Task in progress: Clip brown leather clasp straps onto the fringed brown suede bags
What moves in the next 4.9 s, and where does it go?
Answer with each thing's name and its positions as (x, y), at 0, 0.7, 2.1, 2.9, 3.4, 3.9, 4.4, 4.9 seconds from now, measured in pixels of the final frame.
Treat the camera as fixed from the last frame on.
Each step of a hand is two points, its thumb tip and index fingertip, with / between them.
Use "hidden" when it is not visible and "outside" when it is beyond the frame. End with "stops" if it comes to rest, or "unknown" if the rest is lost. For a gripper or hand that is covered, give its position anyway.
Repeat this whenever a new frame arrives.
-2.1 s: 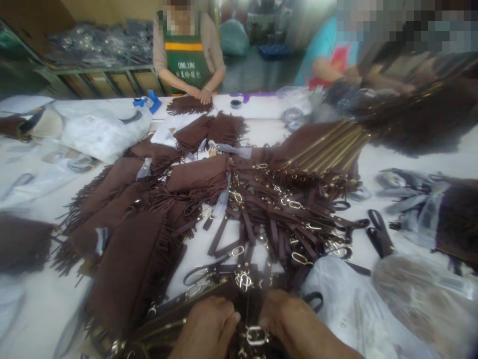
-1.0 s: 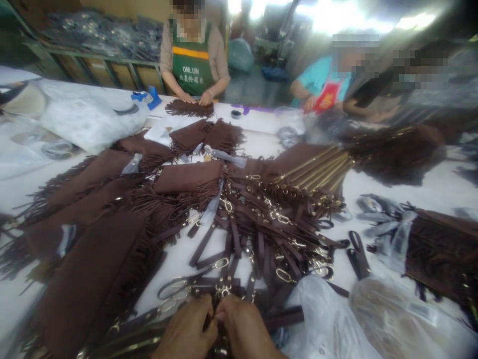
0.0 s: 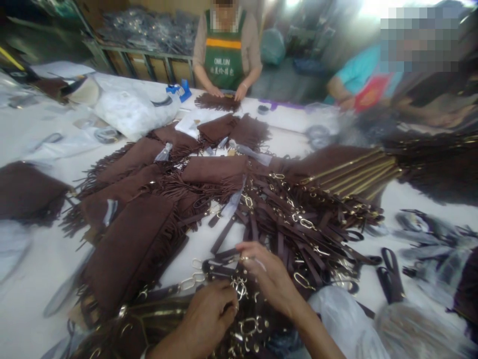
brown leather clasp strap: (232, 256) (229, 274) (272, 307) (274, 313) (273, 314) (289, 300) (288, 314) (265, 294)
fringed brown suede bag: (235, 324) (224, 330) (223, 337) (225, 340) (225, 342) (228, 321) (223, 323) (227, 320)
left hand: (234, 307)/(237, 317) (235, 308)/(239, 314) (234, 300)/(235, 307) (229, 301)/(231, 307) (231, 297)/(232, 309) (231, 326)/(224, 341) (216, 303)/(221, 288) (225, 307)/(228, 310)
right hand: (250, 259)/(241, 265) (225, 266)/(226, 278) (247, 312)/(238, 300) (247, 307)/(239, 301) (251, 326)/(239, 314) (259, 312)/(246, 319) (233, 308)/(226, 302) (240, 305)/(234, 309)

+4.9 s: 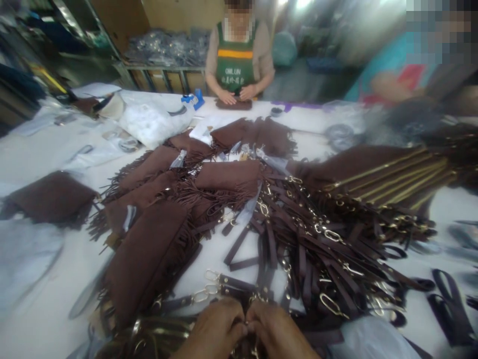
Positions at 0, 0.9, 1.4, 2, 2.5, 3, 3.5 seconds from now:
brown leather clasp strap: (236, 284) (261, 275) (254, 277) (303, 322) (315, 332) (316, 335) (312, 328)
fringed brown suede bag: hidden (246, 330) (244, 332) (242, 357) outside stops
right hand: (256, 327)/(250, 331) (272, 275)/(271, 279) (253, 277)/(254, 278) (265, 326)/(263, 334) (261, 328)/(248, 312) (262, 330)/(251, 328) (259, 328)/(256, 330)

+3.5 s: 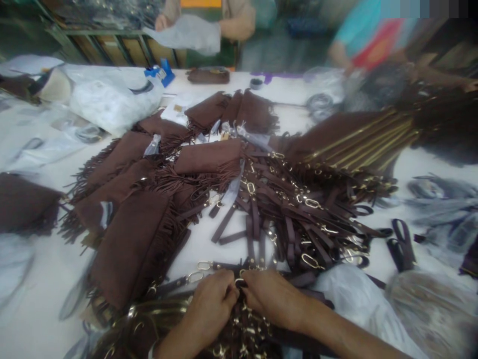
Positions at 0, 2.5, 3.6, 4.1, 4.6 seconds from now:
brown leather clasp strap: (295, 282) (234, 289) (232, 282) hidden hidden
fringed brown suede bag: (233, 324) hidden (230, 298) hidden hidden
right hand: (249, 291)/(247, 294) (231, 297)/(221, 292) (241, 291)/(232, 290) (236, 268)/(230, 268) (212, 261)/(212, 259)

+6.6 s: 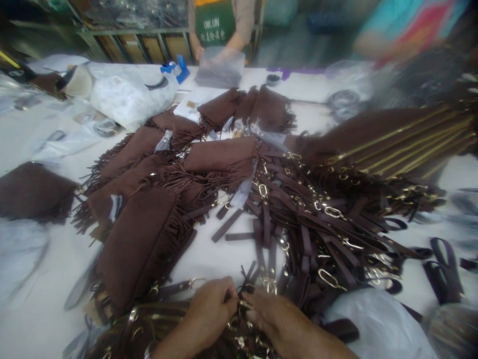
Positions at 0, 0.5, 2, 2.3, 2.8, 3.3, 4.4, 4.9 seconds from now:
fringed brown suede bag: hidden hidden hidden hidden hidden (221, 314) (222, 323) (222, 311)
right hand: (250, 314)/(237, 313) (248, 299)/(242, 315) (247, 310)/(243, 313) (252, 315)/(242, 317) (251, 298)/(242, 311) (238, 295)/(231, 289) (225, 278)/(219, 280) (193, 274)/(192, 279)

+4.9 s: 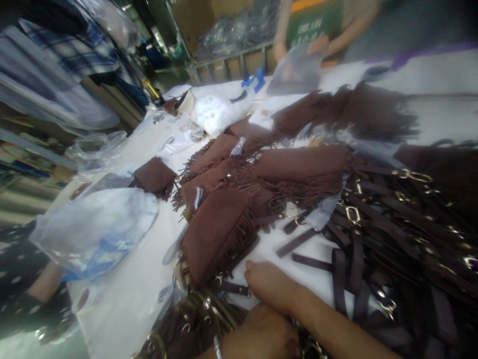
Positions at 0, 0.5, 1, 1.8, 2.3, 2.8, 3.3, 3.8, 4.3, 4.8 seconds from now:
brown leather clasp strap: (235, 289) (241, 269) (258, 271) (274, 259) (270, 259) (311, 319) (332, 355) (326, 352) (324, 352) (318, 352)
fringed brown suede bag: (288, 341) (279, 316) (285, 326) (295, 343) (287, 329) outside outside stops
left hand: (295, 350)/(301, 356) (305, 339)/(304, 330) unknown
right hand: (256, 281)/(254, 286) (262, 266)/(255, 269) (287, 275)/(286, 280) (268, 259)/(264, 247) (266, 253)/(269, 254) (309, 314)/(306, 318) outside/(313, 343) outside/(308, 343) (319, 357)/(305, 342) (321, 357)/(307, 350)

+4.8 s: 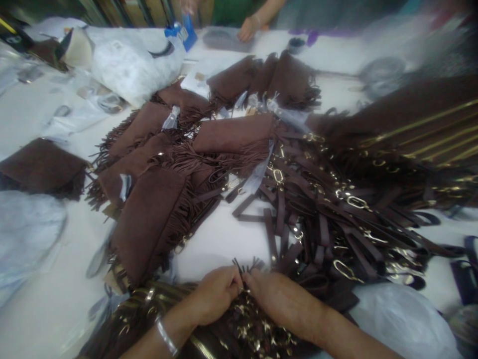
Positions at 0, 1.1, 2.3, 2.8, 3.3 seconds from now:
brown leather clasp strap: (255, 287) (256, 287) (260, 290) (268, 294) (252, 297)
fringed brown suede bag: (238, 314) (237, 314) (237, 319) (237, 324) (234, 319)
left hand: (236, 288)/(240, 291) (235, 281)/(238, 288) (236, 278)/(238, 285) (234, 288)/(232, 304) (230, 317)/(230, 329)
right hand: (257, 290)/(248, 290) (253, 292)/(251, 293) (257, 292)/(259, 297) (273, 335)/(259, 322) (250, 300)/(243, 303)

